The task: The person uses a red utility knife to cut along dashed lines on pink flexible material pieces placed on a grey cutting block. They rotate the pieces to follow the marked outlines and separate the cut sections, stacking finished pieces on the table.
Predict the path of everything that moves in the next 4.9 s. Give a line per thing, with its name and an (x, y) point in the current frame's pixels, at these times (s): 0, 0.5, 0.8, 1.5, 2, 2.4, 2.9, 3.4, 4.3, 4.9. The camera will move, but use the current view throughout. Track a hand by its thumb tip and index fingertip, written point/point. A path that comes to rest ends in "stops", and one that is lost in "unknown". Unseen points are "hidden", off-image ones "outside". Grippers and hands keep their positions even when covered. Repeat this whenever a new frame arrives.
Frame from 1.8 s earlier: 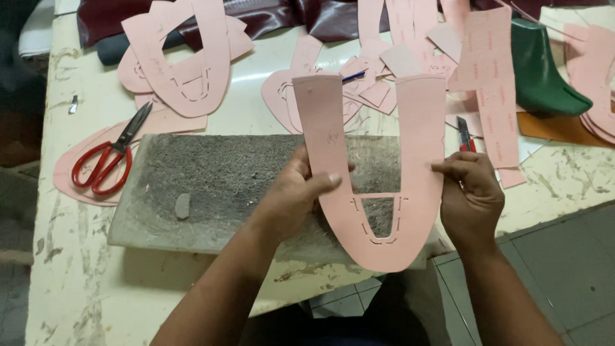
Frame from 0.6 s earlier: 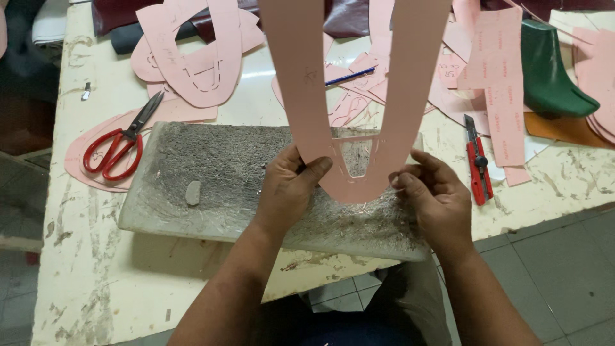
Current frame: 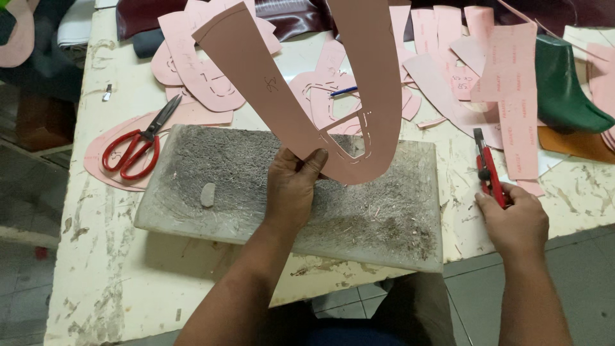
pink U-shaped shoe pattern piece: (341, 122) (338, 128) (341, 134) (390, 206) (387, 191) (378, 177) (378, 175) (375, 188) stops
red utility knife: (489, 173) (504, 209) (494, 226) (553, 268) (528, 232) (505, 227) (492, 234) (486, 213) (460, 199) (444, 203)
left hand: (322, 152)/(325, 145) (317, 150)/(318, 146) (311, 148)/(317, 134) (368, 199)/(368, 169) (350, 144)/(319, 96) (338, 138)/(312, 101) (337, 139)/(306, 99) (380, 251)/(333, 178) (378, 246)/(372, 211) (381, 248)/(368, 211)
right hand: (482, 197)/(503, 192) (532, 206)/(543, 199) (462, 216)/(473, 202) (524, 216)/(507, 206) (501, 199)/(481, 186) (461, 200)/(458, 190) (447, 209)/(441, 198) (435, 195)/(432, 186) (421, 192)/(420, 183) (413, 195)/(413, 186)

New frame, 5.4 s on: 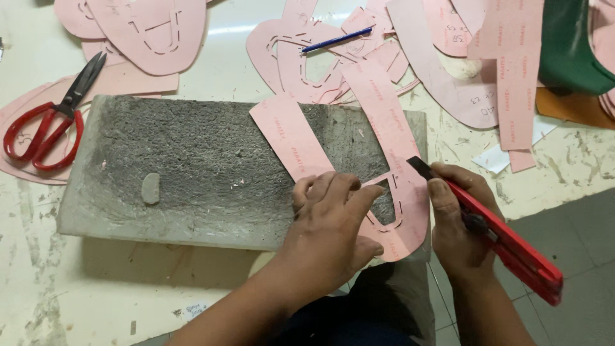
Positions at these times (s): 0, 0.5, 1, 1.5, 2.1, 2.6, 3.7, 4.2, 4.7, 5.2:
pink U-shaped shoe pattern piece: (377, 179) (418, 175) (399, 158) (397, 156) stops
red utility knife: (488, 229) (523, 257) (486, 220) (479, 217) (470, 224) (476, 229) (479, 213) (477, 215) (470, 221) (491, 234)
left hand: (377, 253)/(377, 189) (394, 187)/(408, 157) (388, 171)/(392, 157) stops
right hand: (436, 181)/(438, 168) (473, 206)/(472, 195) (431, 182)/(432, 165) (424, 181)/(425, 166) (418, 181)/(420, 168) (421, 183)/(421, 172) (427, 171)/(426, 163) (423, 173)/(423, 166) (418, 174)/(420, 167) (437, 180)/(437, 172)

